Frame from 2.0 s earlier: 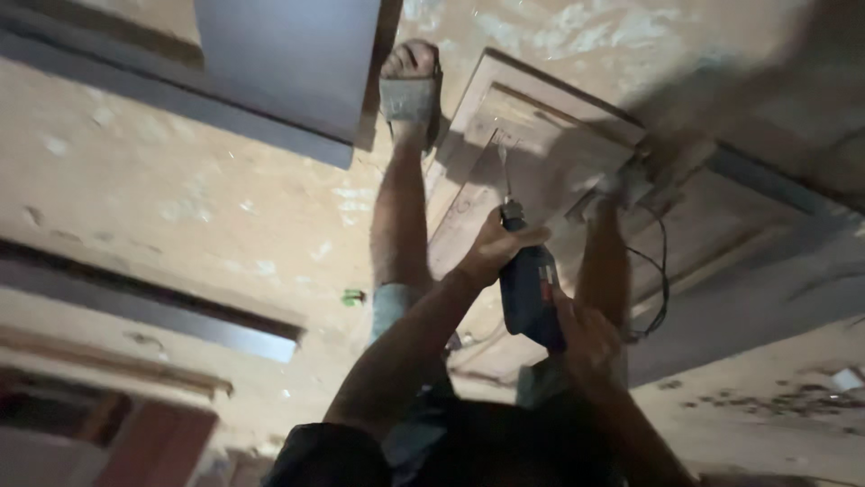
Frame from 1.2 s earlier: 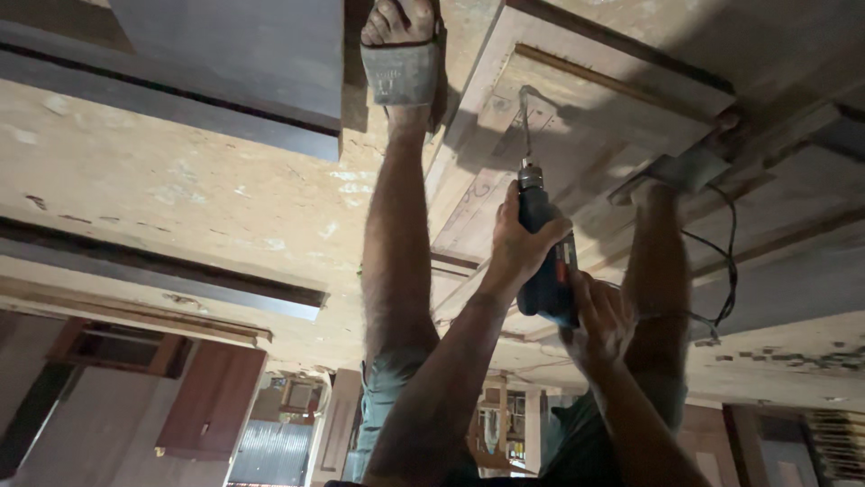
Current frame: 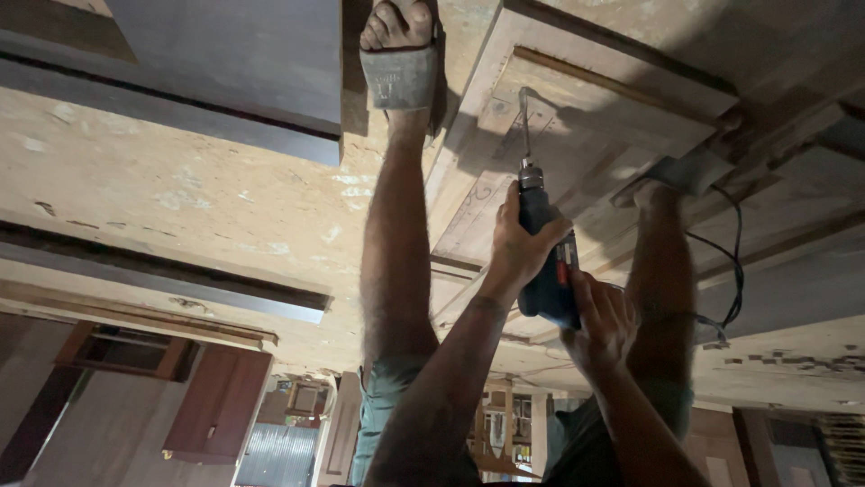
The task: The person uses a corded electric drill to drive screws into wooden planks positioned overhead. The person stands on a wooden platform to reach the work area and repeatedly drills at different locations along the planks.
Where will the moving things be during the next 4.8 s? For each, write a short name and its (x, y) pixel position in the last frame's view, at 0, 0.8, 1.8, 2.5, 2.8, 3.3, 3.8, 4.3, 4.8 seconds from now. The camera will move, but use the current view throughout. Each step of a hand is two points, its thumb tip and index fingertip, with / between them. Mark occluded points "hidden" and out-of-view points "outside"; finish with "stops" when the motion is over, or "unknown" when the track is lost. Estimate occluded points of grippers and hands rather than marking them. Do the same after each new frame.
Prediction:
blue corded electric drill: (546, 253) (545, 252) (521, 245) (514, 230) (521, 230) (520, 229) (521, 229) (515, 226) (514, 225)
left hand: (570, 225)/(514, 181) (562, 222)/(516, 182) (498, 209)/(531, 222) (518, 212)/(526, 220) (537, 216)/(536, 217) (534, 217)/(533, 216) (531, 215)/(534, 214) (525, 211)/(530, 209) (519, 206)/(529, 212)
right hand: (557, 292)/(578, 267) (556, 288)/(577, 267) (546, 292)/(519, 257) (527, 308)/(554, 228) (533, 303)/(562, 229) (533, 306)/(558, 231) (530, 305)/(561, 226) (530, 301)/(556, 222) (529, 294)/(551, 218)

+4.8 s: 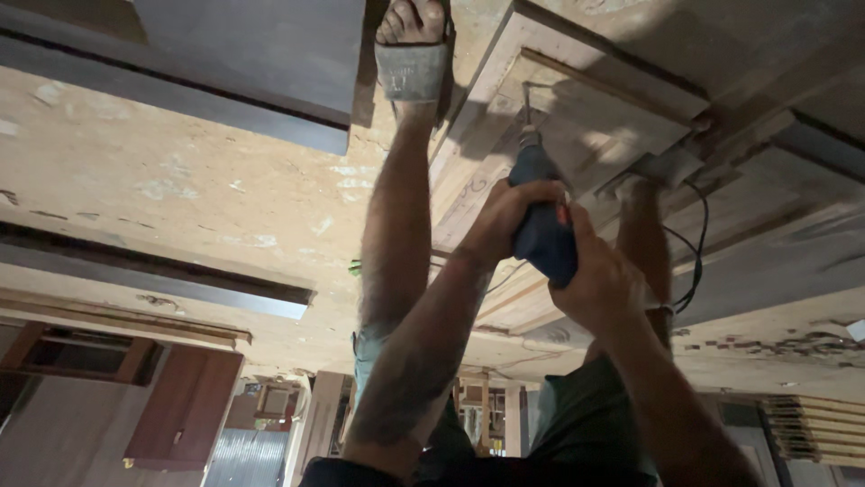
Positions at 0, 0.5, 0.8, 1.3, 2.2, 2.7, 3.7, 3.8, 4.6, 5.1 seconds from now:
blue corded electric drill: (542, 207) (542, 205) (536, 202) (539, 199) (551, 193) (553, 207) (629, 308) (636, 303) (649, 284) (654, 281)
left hand: (552, 187)/(559, 193) (554, 217)/(560, 194) (539, 190)/(553, 186) (544, 176)/(551, 183) (559, 175)/(564, 178) (568, 184)/(570, 193) (642, 256)/(633, 260) (652, 247)/(644, 252) (656, 223)/(645, 231) (660, 223)/(650, 230)
right hand: (554, 276)/(579, 200) (550, 270)/(574, 195) (553, 266)/(571, 190) (552, 268)/(574, 188) (565, 269)/(584, 190) (568, 276)/(586, 205) (632, 357)/(659, 332) (639, 352)/(667, 322) (655, 324)/(683, 300) (661, 319)/(688, 299)

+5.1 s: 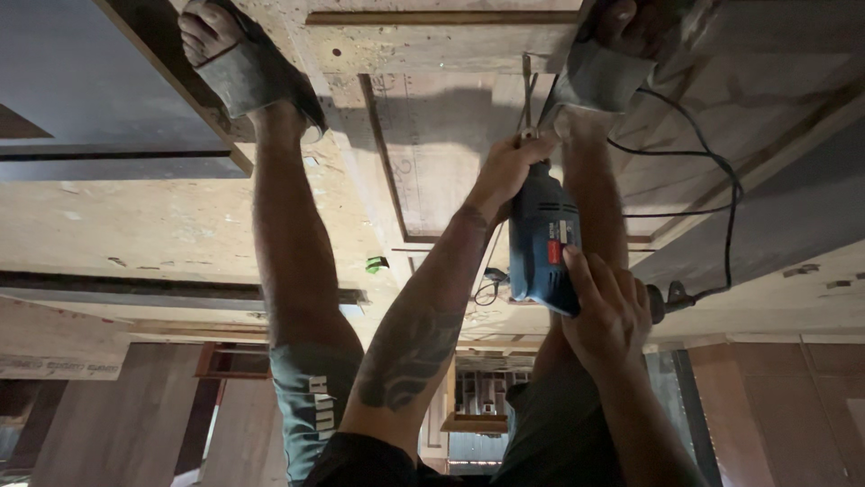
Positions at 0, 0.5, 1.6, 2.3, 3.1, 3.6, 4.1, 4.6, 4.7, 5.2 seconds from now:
blue corded electric drill: (542, 227) (547, 225) (542, 197) (538, 196) (542, 194) (542, 193) stops
left hand: (550, 138)/(549, 152) (558, 132)/(557, 152) (550, 185)/(548, 171) (550, 178)/(553, 168) (552, 173)/(558, 170) (550, 171)/(555, 165) stops
right hand: (551, 283)/(574, 248) (558, 272)/(582, 239) (542, 273)/(587, 206) (536, 266)/(583, 204) (539, 262)/(587, 197) (540, 261)/(589, 197) (543, 258)/(585, 192) (546, 247)/(585, 190) stops

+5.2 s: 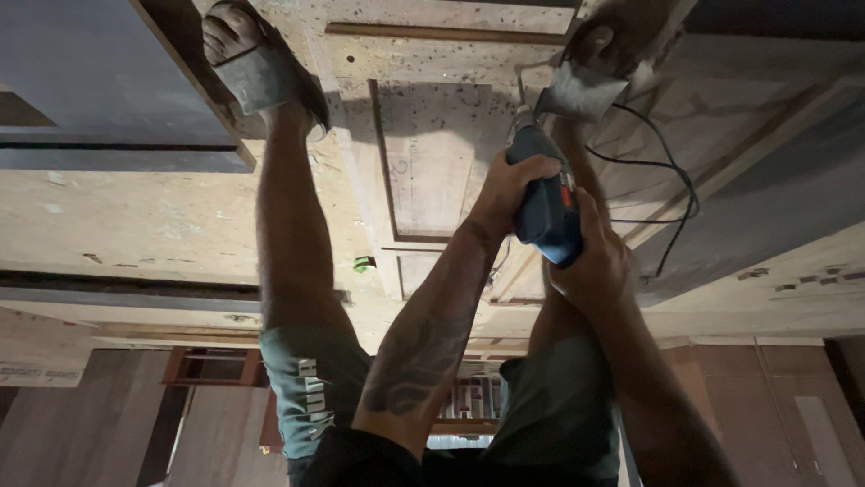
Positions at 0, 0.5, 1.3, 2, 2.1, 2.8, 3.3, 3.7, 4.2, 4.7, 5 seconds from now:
blue corded electric drill: (546, 185) (543, 186) (544, 182) (544, 178) (545, 177) (541, 253) (505, 303) (514, 296) (536, 270) (558, 158) (563, 136)
left hand: (552, 164)/(554, 160) (549, 163)/(553, 163) (548, 157)/(555, 158) (548, 152)/(551, 145) (545, 152)/(551, 147) (516, 174)/(535, 180) (514, 214)/(518, 214) (528, 185)/(532, 190) (519, 143)/(537, 143) (590, 139)/(519, 89) (590, 130)/(517, 85)
right hand: (547, 245)/(585, 187) (543, 243)/(580, 188) (543, 236)/(578, 178) (550, 232)/(577, 173) (550, 228)/(578, 170) (559, 311)/(584, 253) (521, 379)/(552, 316) (520, 382)/(573, 322) (557, 351)/(586, 269) (579, 231)/(607, 171) (595, 199)/(607, 136)

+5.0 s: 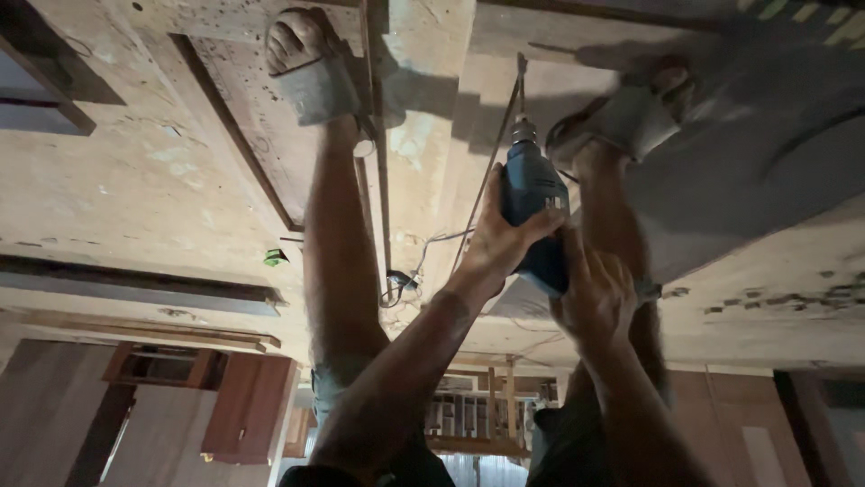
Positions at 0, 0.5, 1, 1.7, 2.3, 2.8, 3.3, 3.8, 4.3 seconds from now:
blue corded electric drill: (537, 210) (534, 201) (537, 200) (539, 196) (536, 195) (537, 193) (531, 206) (571, 174) (625, 154)
left hand: (558, 212)/(502, 161) (549, 205)/(514, 155) (552, 202)/(514, 155) (551, 200)/(506, 156) (550, 199)/(504, 158) (544, 198)/(505, 159) (493, 202)/(526, 205) (570, 212)/(560, 156) (541, 196)/(546, 175)
right hand: (558, 262)/(570, 215) (550, 249)/(569, 211) (550, 247)/(570, 212) (553, 246)/(573, 207) (555, 250)/(569, 209) (550, 243)/(565, 201) (538, 265)/(515, 222) (576, 238)/(619, 178) (609, 228)/(645, 189)

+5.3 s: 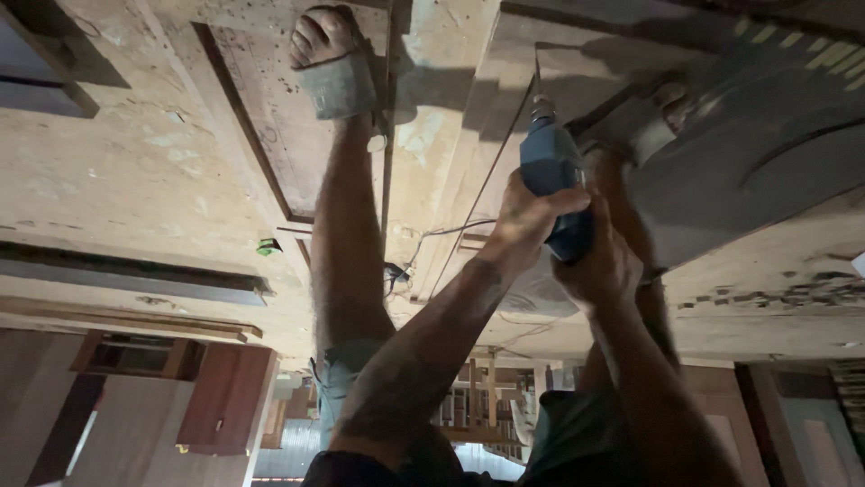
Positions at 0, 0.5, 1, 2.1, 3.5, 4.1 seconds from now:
blue corded electric drill: (556, 183) (551, 180) (554, 181) (551, 173) (546, 168) (547, 158)
left hand: (585, 197)/(575, 182) (583, 193)/(567, 176) (581, 195)/(573, 181) (572, 180)/(572, 176) (561, 195)/(566, 171) (559, 175)/(569, 163)
right hand: (562, 244)/(594, 185) (560, 241)/(591, 185) (563, 228)/(593, 182) (563, 235)/(592, 170) (560, 236)/(589, 162) (565, 227)/(585, 159)

